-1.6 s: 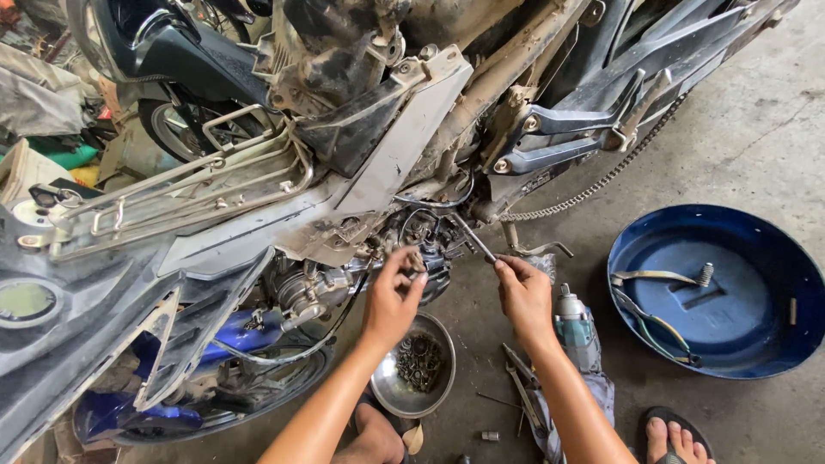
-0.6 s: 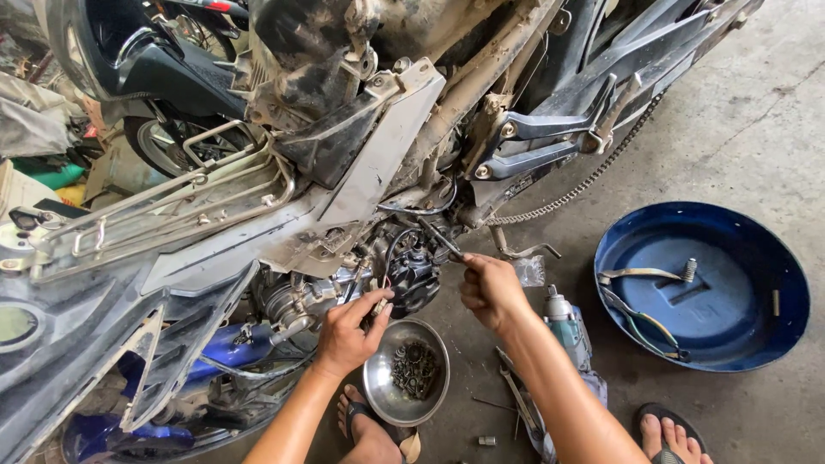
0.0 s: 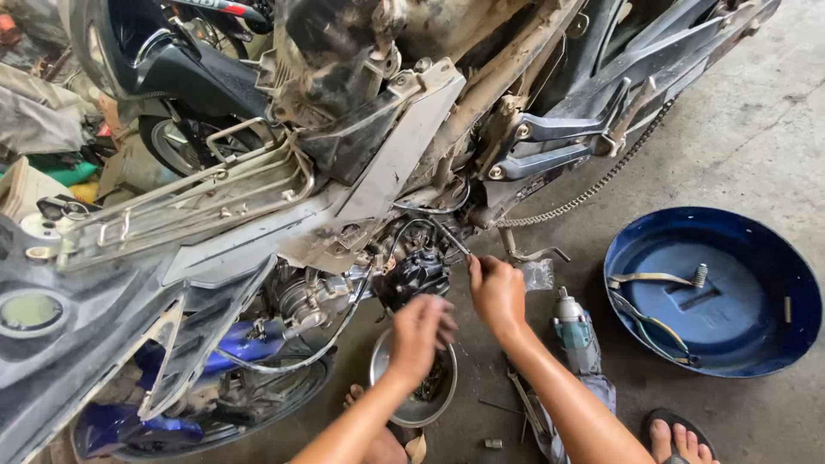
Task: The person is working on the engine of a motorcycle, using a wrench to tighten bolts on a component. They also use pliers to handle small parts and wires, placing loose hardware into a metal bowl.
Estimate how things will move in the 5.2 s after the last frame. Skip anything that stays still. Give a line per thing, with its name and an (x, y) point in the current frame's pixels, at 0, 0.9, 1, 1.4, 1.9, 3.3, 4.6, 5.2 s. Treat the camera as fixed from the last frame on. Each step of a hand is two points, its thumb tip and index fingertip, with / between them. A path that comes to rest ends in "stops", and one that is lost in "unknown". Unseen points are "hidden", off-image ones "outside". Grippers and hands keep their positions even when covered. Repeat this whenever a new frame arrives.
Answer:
L-shaped metal socket wrench: (468, 255) (474, 254) (473, 253) (484, 239) (422, 343) (496, 340) (442, 268) (437, 244)
left hand: (438, 302)/(451, 309) (467, 250)/(487, 259) (460, 250)/(480, 267) (458, 268)/(469, 277) (422, 328)/(410, 346) (470, 355)/(465, 378) (422, 280)/(429, 288) (428, 238)/(427, 224)
right hand: (473, 258)/(478, 276) (479, 259)/(488, 269) (479, 258)/(484, 265) (477, 241)/(485, 238) (420, 353)/(420, 349) (526, 248)/(522, 285) (459, 241)/(456, 239) (457, 238)/(458, 235)

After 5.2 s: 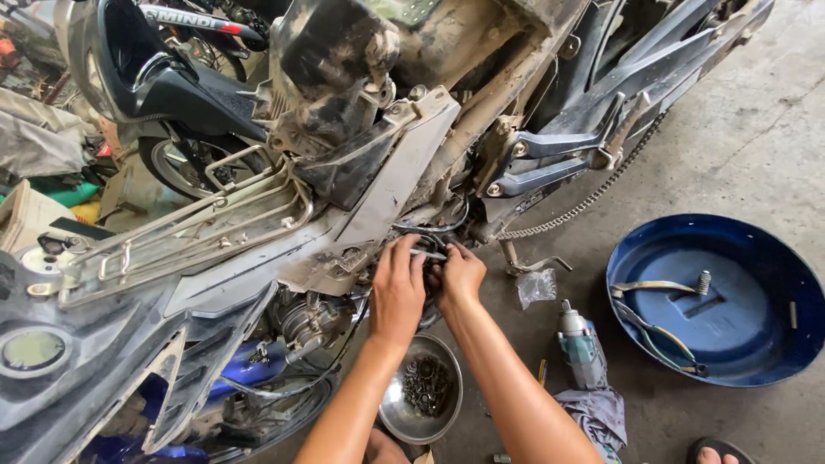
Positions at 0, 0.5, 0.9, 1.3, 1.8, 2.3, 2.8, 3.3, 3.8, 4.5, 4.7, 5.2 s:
L-shaped metal socket wrench: (432, 255) (436, 268) (433, 273) (431, 275) (433, 275) (439, 258) (450, 245) (443, 257) (429, 274) (449, 259) (449, 312) (445, 351)
left hand: (422, 252)/(421, 238) (423, 282)/(419, 283) (427, 288)/(414, 267) (432, 285)/(415, 271) (430, 288)/(419, 280) (429, 254)/(429, 251) (439, 246)/(440, 241) (443, 257)/(427, 256) (417, 286)/(408, 271) (409, 325)/(409, 317) (427, 323)/(417, 313) (407, 312)/(412, 309)
right hand: (451, 246)/(453, 243) (445, 246)/(443, 240) (446, 245)/(445, 241) (446, 247)/(444, 239) (446, 245)/(443, 240) (449, 239)/(448, 234) (452, 237)/(448, 232) (444, 240)/(445, 236) (440, 244)/(441, 238) (458, 257)/(453, 262) (438, 279)/(442, 284) (415, 312)/(422, 317)

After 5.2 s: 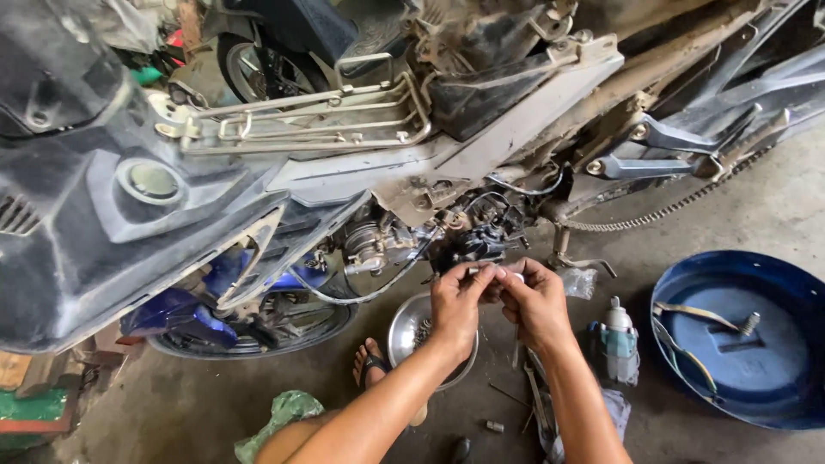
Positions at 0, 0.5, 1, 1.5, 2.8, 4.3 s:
L-shaped metal socket wrench: (518, 316) (568, 294) (579, 289) (582, 294) (548, 242) (547, 248)
left hand: (490, 267)/(493, 266) (481, 253)/(490, 257) (503, 264)/(512, 270) (514, 267)/(520, 274) (508, 213)/(501, 202) (513, 207)/(511, 207)
right hand: (499, 270)/(502, 277) (676, 250)/(654, 283) (704, 283)/(670, 308) (698, 308)/(668, 325) (557, 256)/(543, 253) (546, 260)/(549, 266)

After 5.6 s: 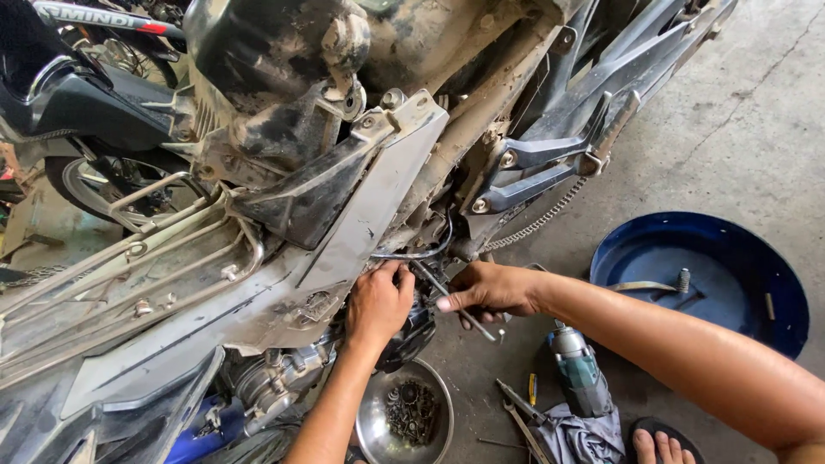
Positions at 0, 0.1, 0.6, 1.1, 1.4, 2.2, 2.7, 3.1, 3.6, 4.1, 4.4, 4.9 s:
L-shaped metal socket wrench: (455, 303) (454, 306) (453, 302) (456, 304) (458, 304) (460, 305) (456, 305) (451, 301) (452, 309) (453, 301) (461, 310) (475, 311)
left hand: (403, 270)/(405, 268) (404, 271)/(405, 268) (401, 271)/(403, 268) (401, 271)/(403, 269) (402, 272)/(404, 269) (402, 270)/(403, 269) (403, 270)/(403, 269) (404, 269)/(403, 270) (403, 269)/(401, 268) (401, 269)/(400, 267) (401, 268)/(408, 268) (410, 279)/(399, 284)
right hand: (435, 311)/(457, 314) (439, 311)/(461, 312) (433, 305)/(452, 310) (442, 309)/(454, 307) (440, 309)/(448, 305) (424, 285)/(420, 277) (430, 289)/(430, 270) (434, 291)/(446, 291) (428, 299)/(439, 313) (428, 304)/(444, 303) (427, 291)/(422, 267) (437, 299)/(433, 296)

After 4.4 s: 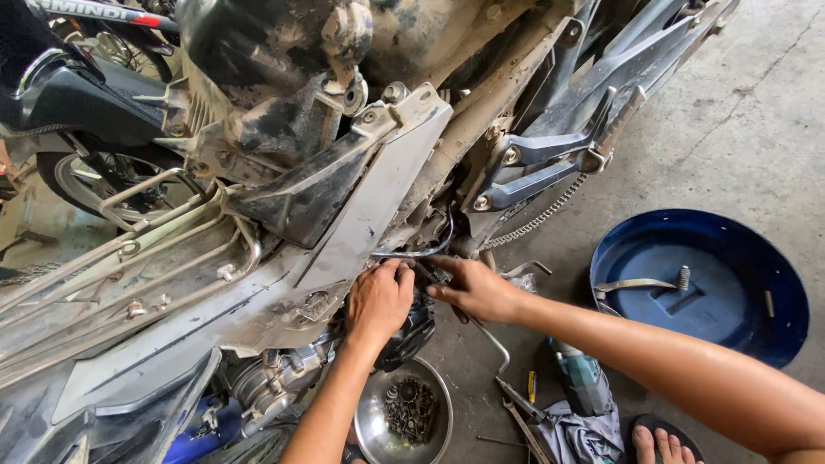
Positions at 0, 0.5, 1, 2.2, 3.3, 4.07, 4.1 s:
L-shaped metal socket wrench: (464, 309) (479, 311) (482, 310) (499, 308) (486, 312) (479, 311) (478, 311)
left hand: (403, 267)/(410, 266) (413, 278)/(401, 282) (409, 270)/(407, 270) (413, 271)/(404, 260) (407, 267)/(406, 271) (407, 274)/(401, 265) (410, 275)/(401, 266)
right hand: (430, 291)/(425, 266) (440, 300)/(436, 296) (448, 298)/(441, 295) (485, 306)/(466, 284) (463, 298)/(447, 279) (446, 287)/(432, 271) (446, 286)/(431, 270)

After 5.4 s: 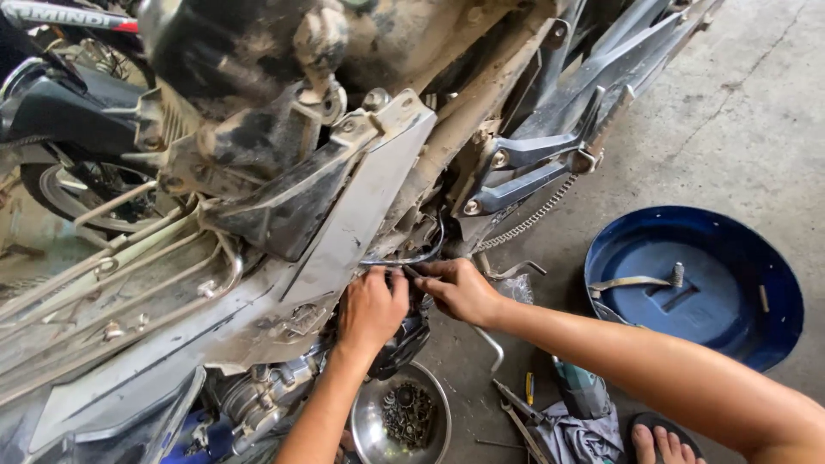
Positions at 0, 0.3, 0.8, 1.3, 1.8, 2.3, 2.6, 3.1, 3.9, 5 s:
left hand: (400, 274)/(397, 282) (386, 275)/(389, 281) (466, 340)/(484, 339) (477, 330)/(488, 333) (476, 331)/(487, 321) (475, 328)/(472, 325) (476, 328)/(474, 323) (478, 329)/(488, 319) (467, 315)/(474, 322) (431, 291)/(452, 298)
right hand: (422, 284)/(413, 273) (421, 293)/(417, 278) (418, 283)/(432, 279) (428, 302)/(447, 289) (430, 301)/(434, 299) (426, 309)/(433, 288) (427, 300)/(434, 292) (431, 301)/(438, 289) (430, 295)/(439, 288) (468, 347)/(480, 339)

